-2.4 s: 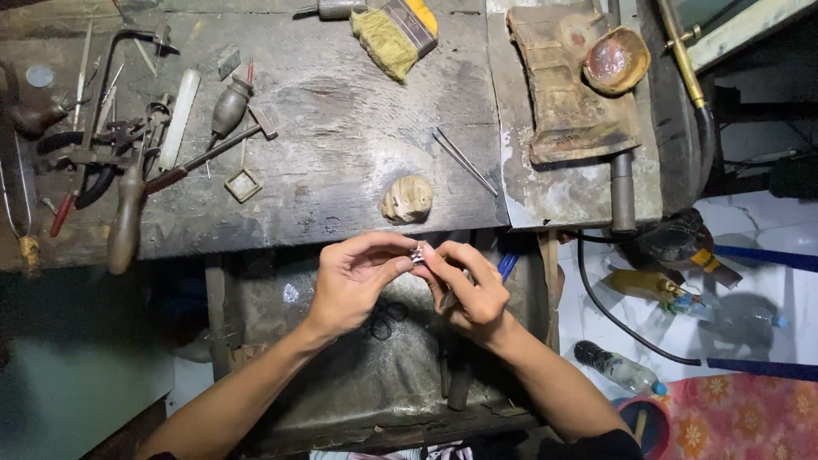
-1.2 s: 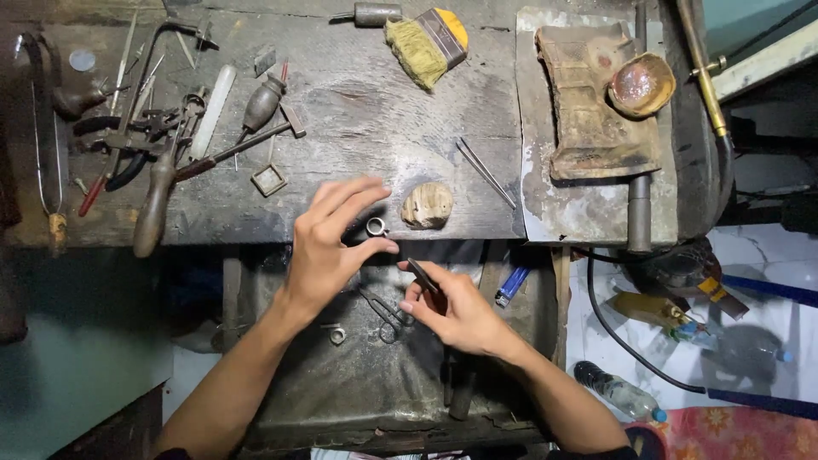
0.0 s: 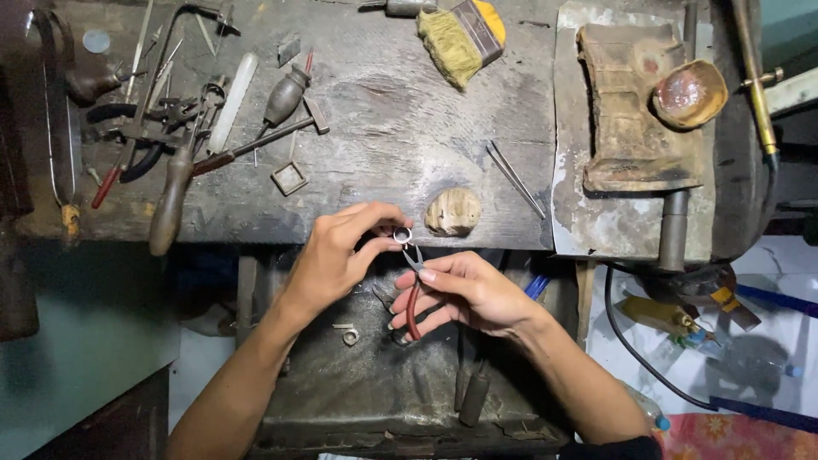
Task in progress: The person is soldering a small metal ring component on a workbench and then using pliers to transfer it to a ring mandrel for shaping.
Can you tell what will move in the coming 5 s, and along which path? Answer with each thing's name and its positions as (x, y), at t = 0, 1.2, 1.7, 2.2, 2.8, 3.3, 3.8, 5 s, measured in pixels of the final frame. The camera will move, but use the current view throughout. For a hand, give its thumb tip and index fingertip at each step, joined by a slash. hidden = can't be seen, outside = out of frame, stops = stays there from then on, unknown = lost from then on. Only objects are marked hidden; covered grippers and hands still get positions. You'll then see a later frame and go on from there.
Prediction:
left hand: (404, 239)/(409, 220) (405, 238)/(406, 242) stops
right hand: (419, 275)/(397, 288) (418, 265)/(400, 285) (419, 268)/(402, 288) (417, 267)/(409, 295) stops

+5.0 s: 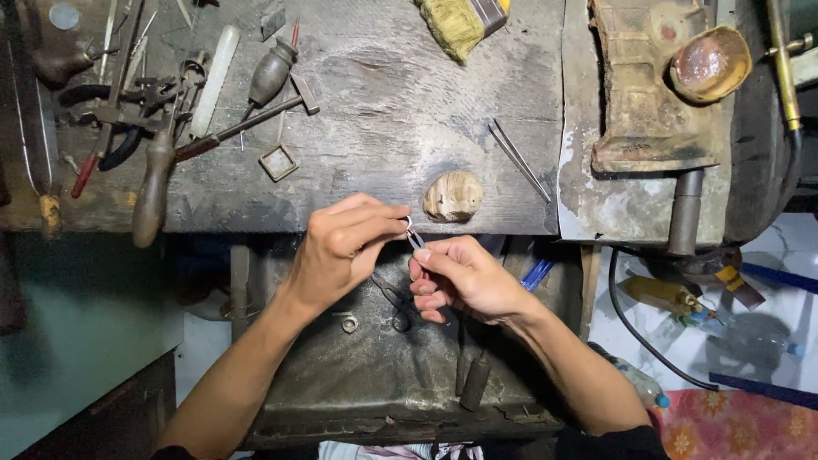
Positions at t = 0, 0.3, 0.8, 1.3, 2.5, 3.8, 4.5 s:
left hand: (401, 227)/(406, 234) (401, 229)/(403, 232) (402, 222)/(415, 219) (402, 218)/(418, 206) (411, 227)/(413, 231) stops
right hand: (415, 256)/(412, 285) (416, 259)/(409, 287) (427, 264)/(407, 279) (427, 260)/(403, 269) (430, 261)/(408, 277) (432, 262)/(414, 282) (434, 260)/(425, 285)

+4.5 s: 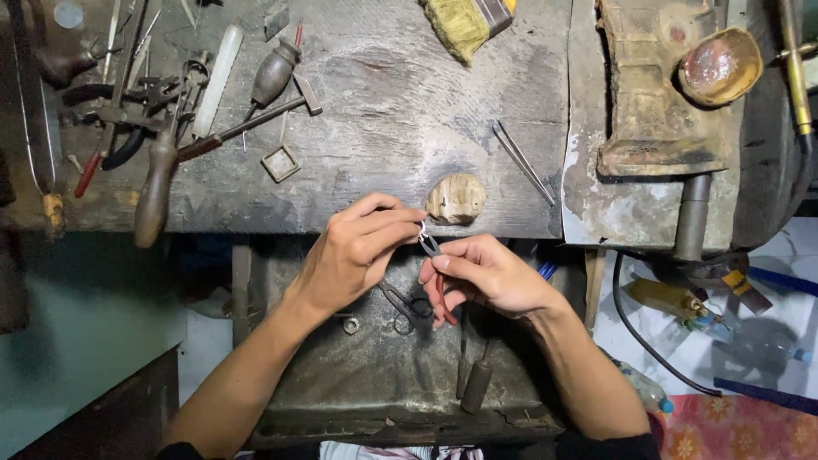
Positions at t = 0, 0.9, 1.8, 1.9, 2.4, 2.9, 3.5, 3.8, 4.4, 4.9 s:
left hand: (413, 231)/(414, 238) (414, 233)/(415, 240) (413, 233)/(414, 240) (415, 232)/(417, 239) (415, 225)/(423, 230) (413, 233)/(420, 227) (416, 238)/(419, 234) (415, 236)/(427, 226) (415, 234)/(425, 226) (414, 229)/(432, 219)
right hand: (435, 262)/(426, 287) (433, 262)/(428, 290) (434, 262)/(429, 287) (437, 264)/(427, 288) (437, 266)/(414, 280) (432, 265)/(408, 279) (428, 265)/(410, 283) stops

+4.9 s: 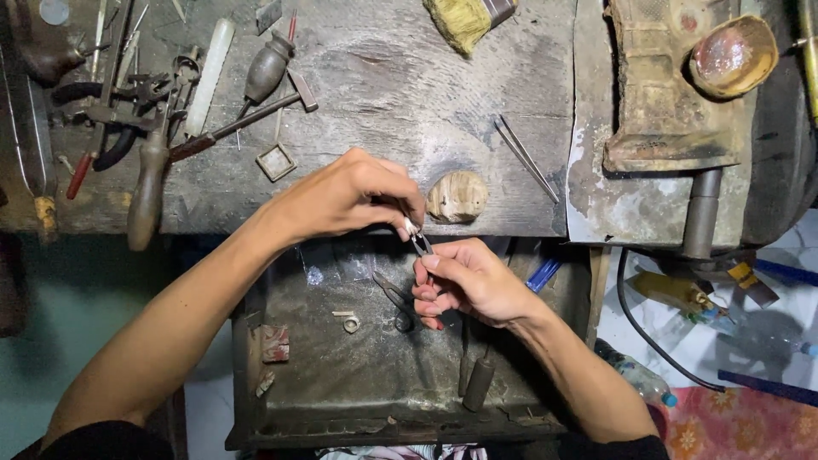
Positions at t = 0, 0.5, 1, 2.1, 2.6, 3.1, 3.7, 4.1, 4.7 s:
left hand: (413, 228)/(432, 217) (415, 229)/(429, 218) (416, 230)/(426, 220) (416, 233)/(424, 222) (419, 235)/(428, 225) (421, 239)/(430, 231) (419, 236)/(422, 234) stops

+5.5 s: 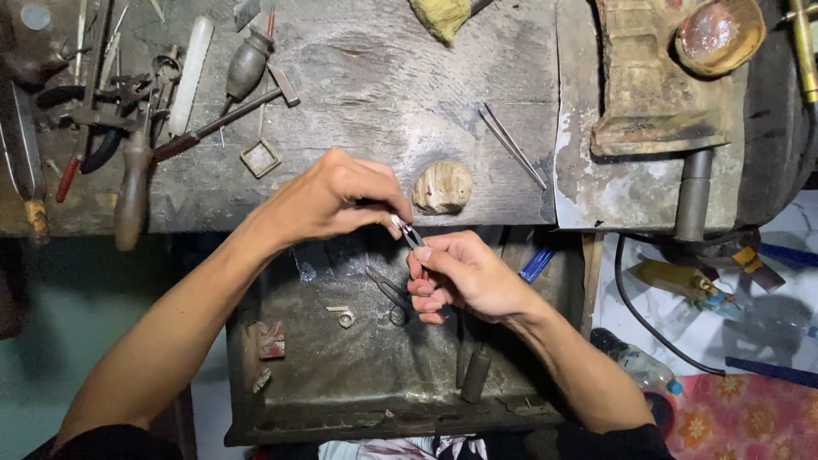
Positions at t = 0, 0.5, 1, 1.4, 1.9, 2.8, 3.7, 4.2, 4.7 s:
small silver ring: (397, 222) (399, 223) (403, 216) (413, 235) (417, 248) (422, 253) (430, 265) stops
red-handled pliers: (424, 263) (426, 264) (426, 268) (442, 279) (443, 283) (447, 286) (455, 296) stops
left hand: (402, 229)/(407, 225) (404, 227)/(409, 223) (411, 227)/(424, 213) (418, 244)/(424, 226) (421, 254)/(427, 238) (432, 259)/(434, 243) (435, 263)/(436, 257) (433, 262)/(441, 244) (437, 269)/(440, 252)
right hand: (415, 256)/(412, 284) (418, 255)/(414, 282) (426, 258)/(402, 275) (440, 273)/(417, 293) (440, 275)/(425, 301) (437, 275)/(443, 312) (440, 284)/(457, 320) (440, 295)/(427, 320) (444, 289)/(438, 322)

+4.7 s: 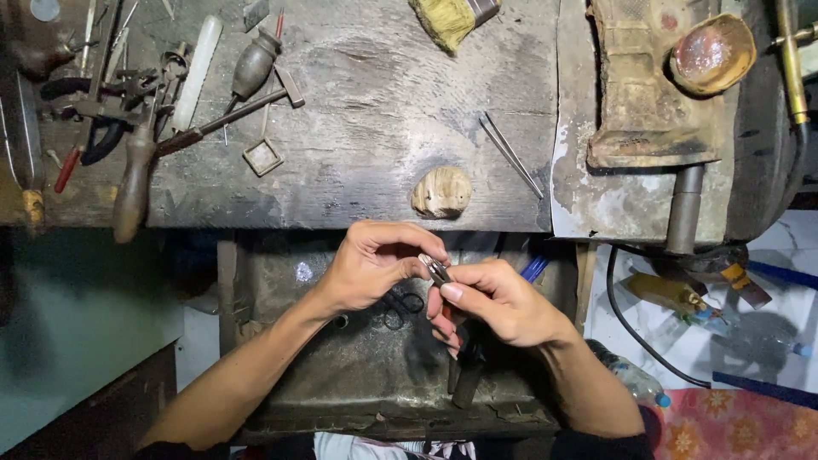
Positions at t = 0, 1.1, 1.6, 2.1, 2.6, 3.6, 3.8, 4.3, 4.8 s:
small silver ring: (427, 261) (424, 276) (427, 273) (429, 277) (421, 256) stops
red-handled pliers: (450, 296) (448, 311) (448, 312) (451, 312) (446, 297) (432, 292) stops
left hand: (435, 270)/(439, 253) (433, 285)/(436, 277) (433, 284)/(434, 268) (435, 284)/(435, 273) (434, 276)/(417, 258) (426, 249)/(420, 247) (426, 248)/(421, 248) (428, 252)/(422, 254) (432, 251)/(424, 252)
right hand: (442, 289)/(435, 322) (437, 304)/(439, 343) (440, 300)/(437, 335) (441, 301)/(443, 343) (442, 295)/(422, 319) (427, 285)/(406, 309) (428, 284)/(408, 312) (426, 288)/(416, 322) (434, 285)/(415, 314)

